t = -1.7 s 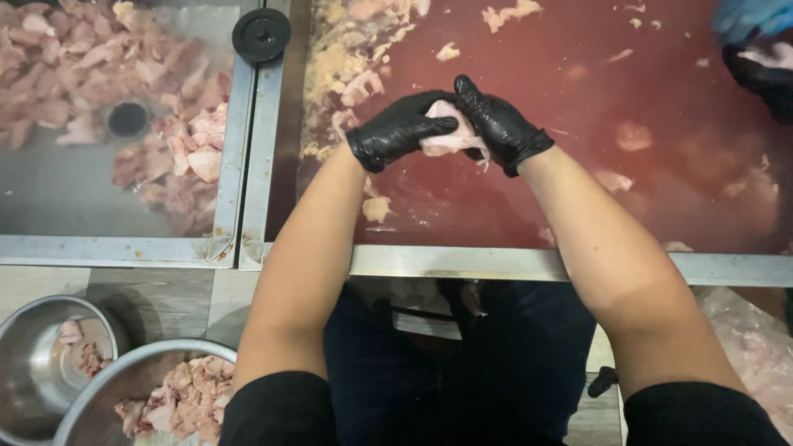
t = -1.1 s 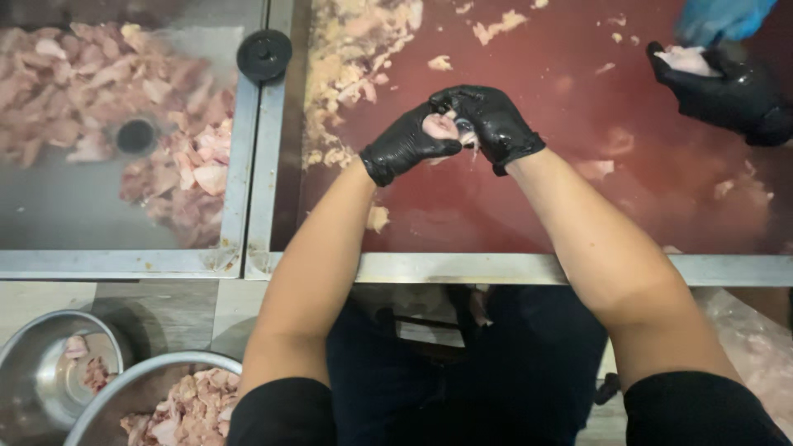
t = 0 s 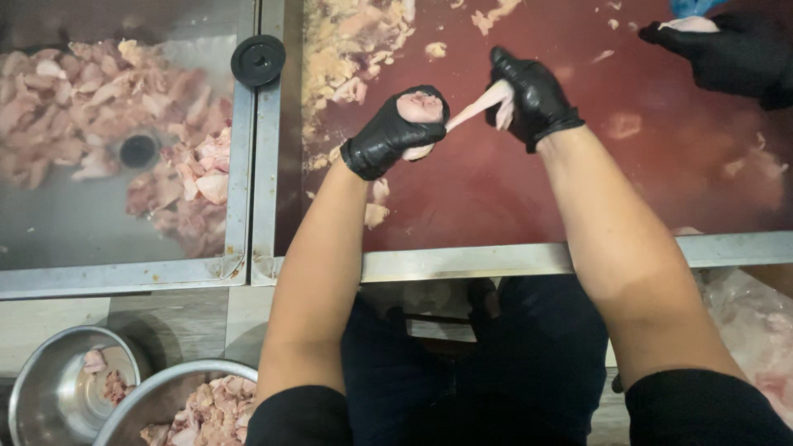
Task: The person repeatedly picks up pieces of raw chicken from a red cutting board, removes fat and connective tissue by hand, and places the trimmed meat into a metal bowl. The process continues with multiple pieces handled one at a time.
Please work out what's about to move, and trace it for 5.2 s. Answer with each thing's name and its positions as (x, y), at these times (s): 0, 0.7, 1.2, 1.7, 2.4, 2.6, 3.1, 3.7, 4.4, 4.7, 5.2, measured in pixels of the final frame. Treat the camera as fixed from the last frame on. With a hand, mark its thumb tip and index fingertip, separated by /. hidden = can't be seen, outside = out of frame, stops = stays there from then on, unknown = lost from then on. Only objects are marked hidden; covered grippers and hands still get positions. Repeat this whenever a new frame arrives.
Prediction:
strip of chicken skin: (492, 102) (476, 69) (463, 45) stops
raw chicken piece: hidden hidden hidden hidden hidden hidden (410, 154) (442, 96) (460, 140) (459, 137) (250, 49)
left hand: (440, 131)/(428, 128) (217, 74)/(185, 98) (422, 183)/(415, 170) (394, 206)/(386, 197) (413, 224)/(411, 217) (396, 217)/(395, 210) (412, 156)/(422, 143) (429, 113)/(426, 77) (461, 146)/(461, 109) (454, 132)/(444, 121) (246, 58)/(267, 44)
right hand: (501, 51)/(501, 83) (479, 121)/(514, 115) (472, 145)/(496, 124) (476, 155)/(508, 163) (477, 160)/(506, 165) (476, 157)/(510, 165) (495, 130)/(500, 141) (443, 106)/(437, 98) (447, 146)/(443, 149) (453, 91)/(434, 131) (463, 81)/(436, 140)

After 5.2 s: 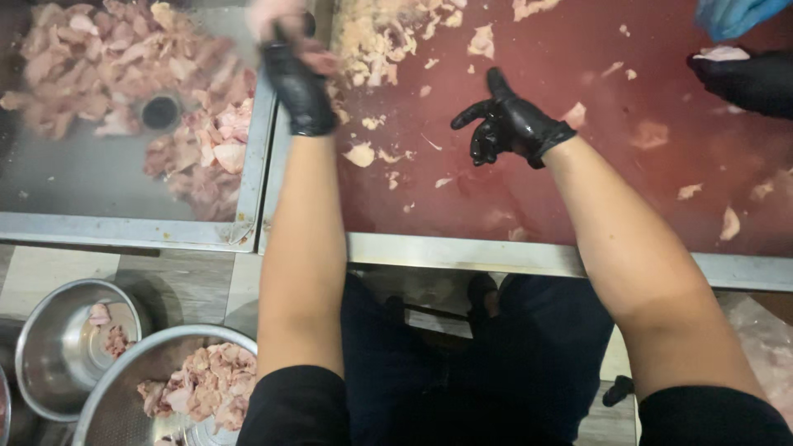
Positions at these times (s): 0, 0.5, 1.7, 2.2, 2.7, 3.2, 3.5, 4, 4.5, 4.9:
raw chicken piece: hidden hidden hidden (467, 114) (477, 105) (480, 93) (472, 87) (472, 80) (480, 83) (473, 81)
left hand: (273, 26)/(295, 15) (430, 122)/(418, 119) (407, 207)/(399, 195) (459, 113)/(466, 108) (476, 111)/(480, 103) (479, 103)/(483, 90) (475, 107)/(482, 81) (477, 105)/(479, 90) (473, 104)/(479, 78) (475, 104)/(461, 75)
right hand: (488, 71)/(453, 131) (481, 108)/(500, 148) (490, 146)/(519, 169) (504, 102)/(508, 125) (497, 74)/(497, 77) (506, 69)/(516, 45) (485, 83)/(495, 81) (481, 95)/(489, 81) (513, 60)/(517, 57) (477, 94)/(487, 85)

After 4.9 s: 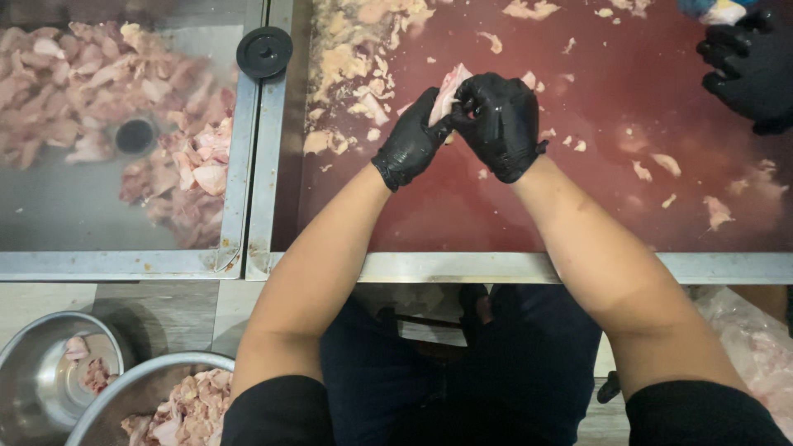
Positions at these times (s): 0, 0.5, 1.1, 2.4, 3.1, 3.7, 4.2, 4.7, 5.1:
raw chicken piece: (449, 95) (460, 104) (449, 121) (425, 122) (452, 80) (457, 98) (469, 122) (445, 107) (432, 93)
left hand: (452, 117)/(436, 88) (454, 118)/(450, 90) (447, 133)/(460, 108) (415, 121)/(426, 110) (459, 110)/(457, 82) (464, 136)/(475, 115) (462, 149)/(468, 137) (441, 131)/(454, 125) (415, 91)/(422, 93)
right hand: (453, 108)/(462, 100) (496, 67)/(497, 68) (463, 90)/(459, 88) (465, 97)/(453, 101) (454, 95)/(466, 96) (509, 67)/(517, 75) (496, 77)/(495, 55) (481, 67)/(464, 83) (500, 77)/(489, 84)

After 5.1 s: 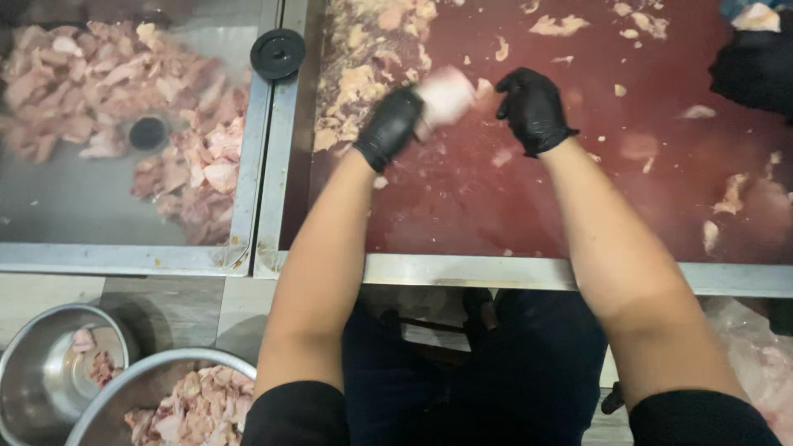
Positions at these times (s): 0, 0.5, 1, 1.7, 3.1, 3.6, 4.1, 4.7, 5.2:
raw chicken piece: hidden hidden hidden (421, 187) (474, 102) (440, 96) (460, 96) (461, 108) (450, 113)
left hand: (427, 96)/(433, 98) (315, 41)/(315, 19) (401, 189)/(393, 188) (419, 182)/(428, 171) (449, 93)/(428, 104) (432, 92)/(443, 81) (450, 118)/(461, 86) (461, 112)/(464, 86) (456, 106)/(461, 86)
right hand: (511, 84)/(500, 90) (496, 157)/(483, 147) (485, 155)/(515, 170) (498, 145)/(516, 155) (479, 102)/(478, 86) (459, 131)/(460, 116) (495, 83)/(467, 65) (479, 100)/(474, 80) (479, 97)/(476, 81)

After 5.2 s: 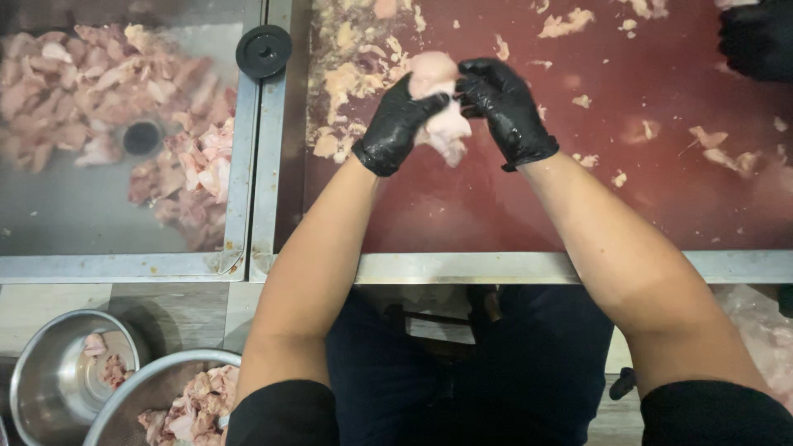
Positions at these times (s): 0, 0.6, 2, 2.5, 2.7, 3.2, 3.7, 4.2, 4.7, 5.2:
raw chicken piece: (439, 105) (437, 106) (440, 99) (449, 111) (459, 118) (464, 132) (474, 140) (485, 135) (421, 110) (431, 110)
left hand: (443, 98)/(448, 77) (427, 79)/(404, 42) (426, 71)/(435, 75) (430, 75)/(433, 69) (442, 74)/(448, 76) (469, 124)/(471, 121) (467, 133)/(477, 128) (485, 131)/(500, 123) (412, 97)/(424, 86) (430, 112)/(439, 92)
right hand: (468, 87)/(464, 71) (450, 115)/(440, 100) (470, 90)/(455, 79) (451, 92)/(450, 84) (463, 79)/(458, 76) (473, 70)/(474, 84) (480, 79)/(474, 87) (510, 52)/(514, 62) (541, 68)/(554, 83) (500, 70)/(481, 71)

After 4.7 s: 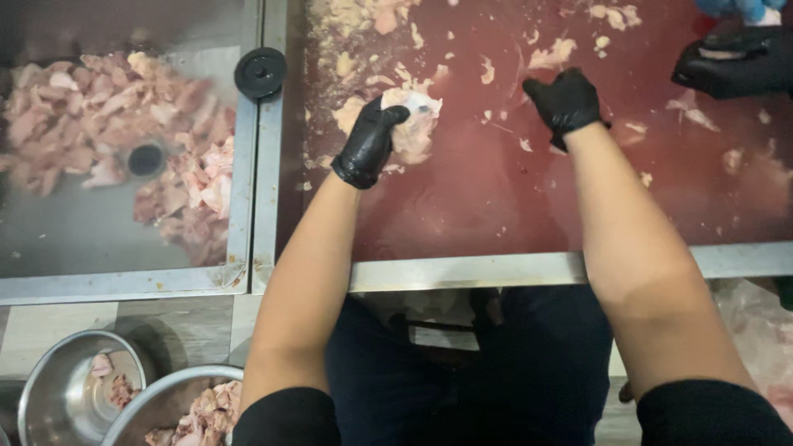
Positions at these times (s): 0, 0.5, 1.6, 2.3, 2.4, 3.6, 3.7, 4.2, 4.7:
raw chicken piece: (413, 121) (422, 122) (433, 133) (440, 148) (447, 145) (430, 127) (430, 128) (411, 124) (420, 124)
left hand: (403, 110)/(414, 99) (422, 124)/(429, 104) (450, 147)/(441, 84) (452, 121)/(455, 138) (452, 135)/(453, 142) (428, 109)/(433, 110) (432, 113)/(436, 117) (396, 98)/(407, 94) (413, 114)/(417, 99)
right hand: (527, 77)/(541, 91) (486, 82)/(468, 83) (438, 134)/(447, 138) (456, 110)/(463, 116) (486, 97)/(487, 94) (468, 78)/(472, 110) (483, 72)/(485, 104) (505, 106)/(506, 117) (422, 152)/(429, 121)

